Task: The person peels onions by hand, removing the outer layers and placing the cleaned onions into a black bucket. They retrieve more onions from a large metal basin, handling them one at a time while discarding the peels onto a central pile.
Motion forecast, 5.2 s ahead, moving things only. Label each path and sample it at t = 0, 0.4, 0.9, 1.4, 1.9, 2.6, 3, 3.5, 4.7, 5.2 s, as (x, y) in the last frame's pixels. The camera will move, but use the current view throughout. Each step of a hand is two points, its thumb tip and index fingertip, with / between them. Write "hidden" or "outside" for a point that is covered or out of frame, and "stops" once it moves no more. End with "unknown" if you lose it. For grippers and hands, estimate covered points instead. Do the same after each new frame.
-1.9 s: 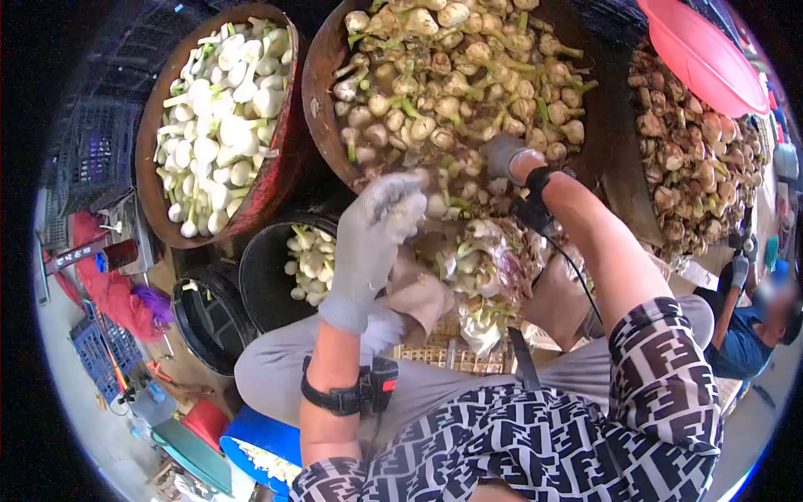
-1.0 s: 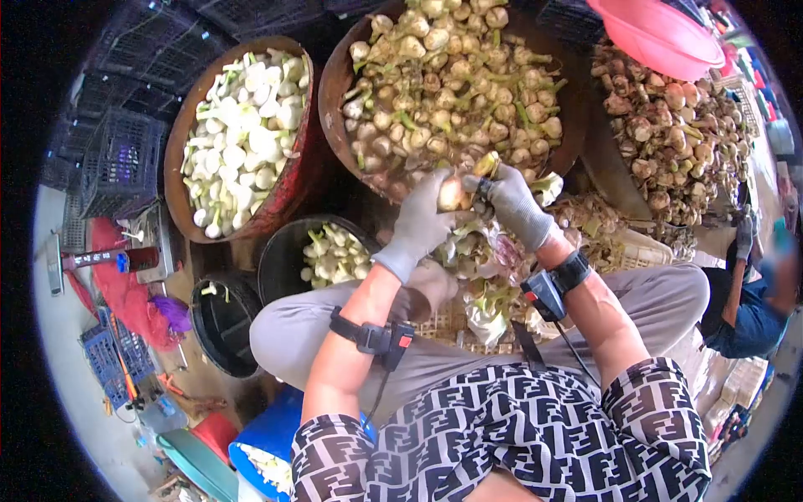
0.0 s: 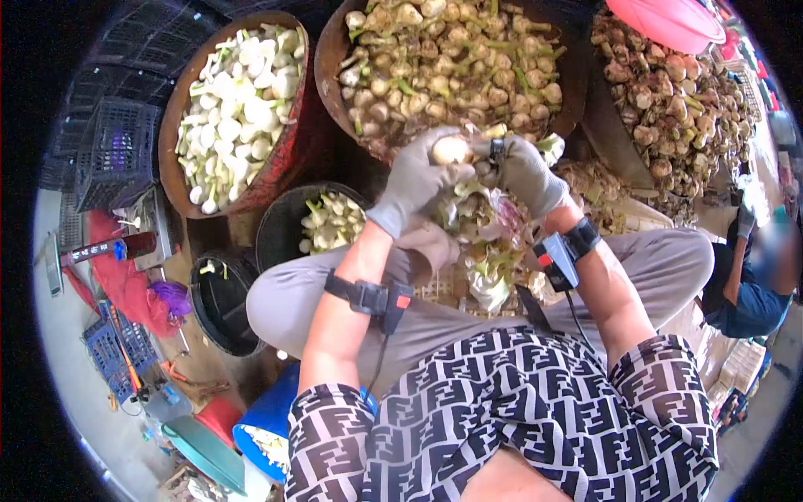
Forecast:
onion bulb with stem: (453, 149) (455, 153) (459, 157) (453, 147) (445, 146) (447, 149) (422, 130) hidden hidden hidden
left hand: (470, 173)/(458, 137) (468, 166)/(454, 129) (474, 174)/(457, 136) (432, 130)/(453, 139) (424, 126)/(438, 137) (414, 132)/(431, 133) (388, 129)/(407, 141) (324, 100)/(348, 94) (447, 162)/(428, 115) (418, 118)/(434, 125)
right hand: (478, 166)/(463, 147) (474, 169)/(463, 150) (483, 166)/(479, 162) (472, 153)/(467, 142) (481, 168)/(473, 158) (560, 179)/(559, 164) (550, 181)/(552, 165) (461, 137)/(449, 129) (452, 130)/(449, 133) (459, 146)/(455, 134)

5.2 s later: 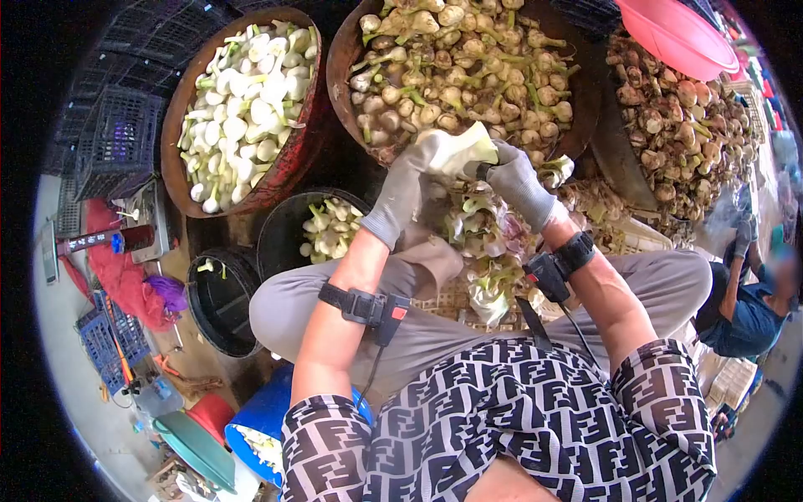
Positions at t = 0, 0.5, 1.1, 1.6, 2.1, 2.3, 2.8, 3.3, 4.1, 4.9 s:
onion bulb with stem: (448, 152) (452, 155) (459, 185) (461, 168) (472, 195) (474, 198) (465, 165) (424, 138) (456, 162) hidden
left hand: (436, 138)/(450, 144) (434, 141)/(428, 140) (461, 176)/(447, 165) (451, 156)/(449, 144) (472, 185)/(471, 173) (475, 190)/(476, 180) (438, 150)/(448, 151) (394, 136)/(408, 136) (431, 148)/(442, 152) (336, 99)/(371, 89)
right hand: (473, 166)/(469, 153) (483, 178)/(476, 166) (484, 199)/(479, 194) (546, 200)/(543, 187) (486, 196)/(494, 192) (495, 199)/(504, 188) (530, 199)/(523, 172) (538, 222)/(537, 214) (524, 225)/(530, 214) (448, 113)/(451, 118)

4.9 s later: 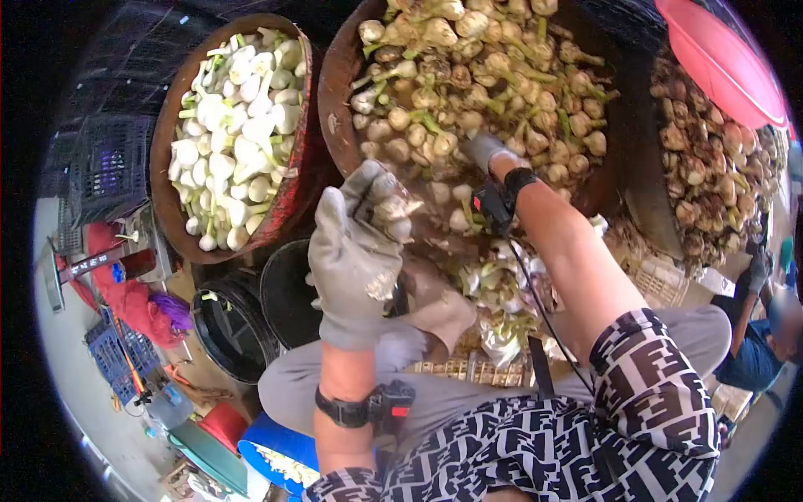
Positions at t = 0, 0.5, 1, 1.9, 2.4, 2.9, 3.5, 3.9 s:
onion bulb with stem: hidden (474, 167) (483, 243) (466, 238) (484, 269) hidden hidden hidden
left hand: (320, 195)/(369, 171) (466, 237)/(430, 170) (500, 271)/(471, 216) (444, 218)/(463, 227) (473, 254)/(476, 243) (267, 219)/(307, 195) (396, 186)/(412, 173) (505, 267)/(486, 211)
right hand: (467, 145)/(469, 149) (513, 170)/(513, 165) (499, 231)/(492, 225) (508, 270)/(503, 257) (572, 262)/(569, 247) (558, 236)/(557, 223) (523, 190)/(518, 183) (514, 229)/(506, 233)

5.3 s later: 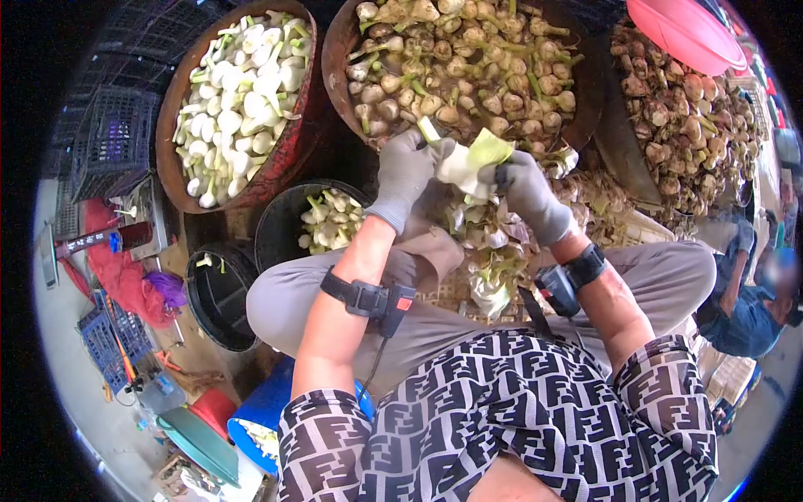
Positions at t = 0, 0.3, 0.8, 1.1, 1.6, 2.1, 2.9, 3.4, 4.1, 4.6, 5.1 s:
onion bulb with stem: (453, 161) (461, 159) (446, 132) (447, 134) hidden hidden hidden hidden hidden hidden hidden
left hand: (452, 141)/(442, 140) (444, 139)/(450, 135) (416, 125)/(439, 129) (422, 135)/(443, 134) (297, 84)/(334, 66) (367, 87)/(393, 81) (413, 102)/(429, 106) (422, 97)/(429, 101) (487, 163)/(467, 123) (484, 161)/(466, 131) (452, 127)/(456, 130)
right hand: (483, 172)/(476, 168) (530, 178)/(538, 161) (522, 202)/(523, 173) (508, 169)/(501, 161) (532, 146)/(527, 138) (515, 144)/(515, 144) (500, 142)/(493, 131) (492, 134)/(489, 129) (497, 129)/(493, 141) (491, 155)/(481, 148) (484, 156)/(478, 141)

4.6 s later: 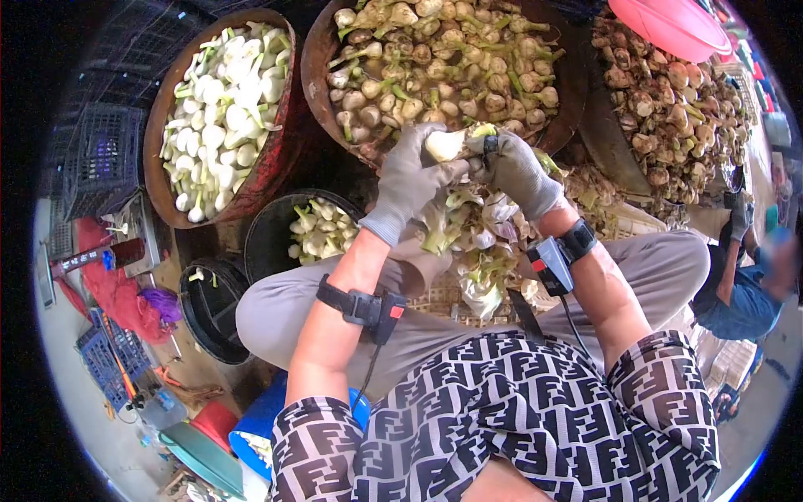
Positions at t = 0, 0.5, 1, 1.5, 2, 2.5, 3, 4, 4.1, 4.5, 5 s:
onion bulb with stem: (447, 144) (442, 152) (437, 162) (415, 141) hidden hidden hidden hidden hidden hidden hidden
onion bulb with stem: hidden hidden hidden hidden hidden hidden (437, 143) (420, 145) (430, 145) (446, 181) (423, 205)
left hand: (462, 162)/(443, 134) (428, 130)/(434, 133) (437, 142)/(421, 146) (382, 136)/(394, 124) (358, 171)/(344, 163) (402, 160)/(389, 146) (437, 166)/(427, 121) (393, 124)/(400, 130) (408, 130)/(406, 133) (443, 171)/(431, 162) (400, 215)/(410, 196)
right hand: (471, 156)/(460, 149) (464, 157)/(456, 142) (468, 179)/(457, 174) (554, 208)/(552, 203) (523, 143)/(516, 136) (477, 132)/(481, 130) (447, 138)/(443, 130) (463, 177)/(458, 163) (466, 175)/(458, 162) (502, 162)/(497, 150) (538, 225)/(542, 221)

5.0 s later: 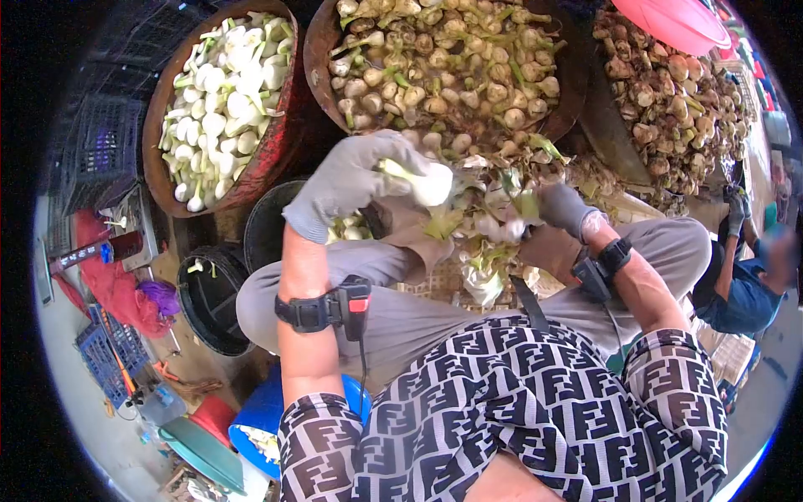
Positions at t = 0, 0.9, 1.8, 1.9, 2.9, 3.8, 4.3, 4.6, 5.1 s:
onion bulb with stem: hidden hidden (459, 145) (457, 145) (444, 131) (438, 126) (434, 130) (455, 157) (474, 167)
left hand: (406, 193)/(416, 174) (395, 154)/(383, 135) (464, 169)/(447, 112) (463, 168)/(447, 112) (455, 141)/(446, 121) (413, 114)/(413, 114) (419, 115)/(412, 111) (455, 142)/(441, 137) (448, 143)/(455, 134)
right hand: (541, 211)/(544, 207) (468, 124)/(459, 121) (473, 137)/(472, 142) (477, 150)/(470, 144) (469, 154)/(467, 145) (477, 156)/(471, 140) (537, 181)/(537, 175) (474, 153)/(474, 142) (512, 178)/(521, 169)

